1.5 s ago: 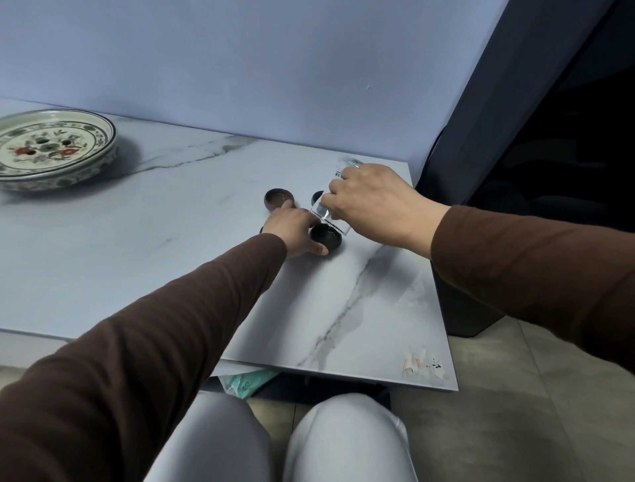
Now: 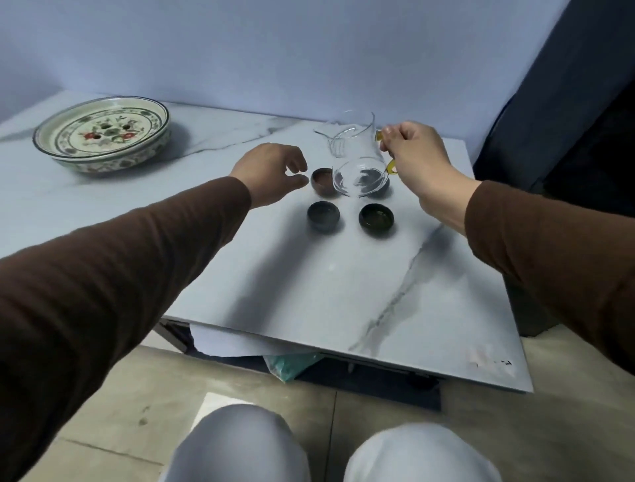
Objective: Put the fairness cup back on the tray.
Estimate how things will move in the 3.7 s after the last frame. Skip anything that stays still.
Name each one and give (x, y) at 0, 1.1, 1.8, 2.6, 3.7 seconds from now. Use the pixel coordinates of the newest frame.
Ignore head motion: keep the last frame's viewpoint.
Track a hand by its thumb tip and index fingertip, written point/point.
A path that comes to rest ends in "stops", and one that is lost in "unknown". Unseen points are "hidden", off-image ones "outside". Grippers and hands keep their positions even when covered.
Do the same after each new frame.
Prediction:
clear glass pitcher with yellow handle: (357, 159) outside outside (57, 78) (80, 88)
left hand: (305, 178)/(303, 171) outside outside (15, 89)/(32, 99) (10, 74)/(30, 83)
right hand: (387, 125)/(384, 150) outside outside (83, 74)/(71, 79) (93, 85)/(118, 94)

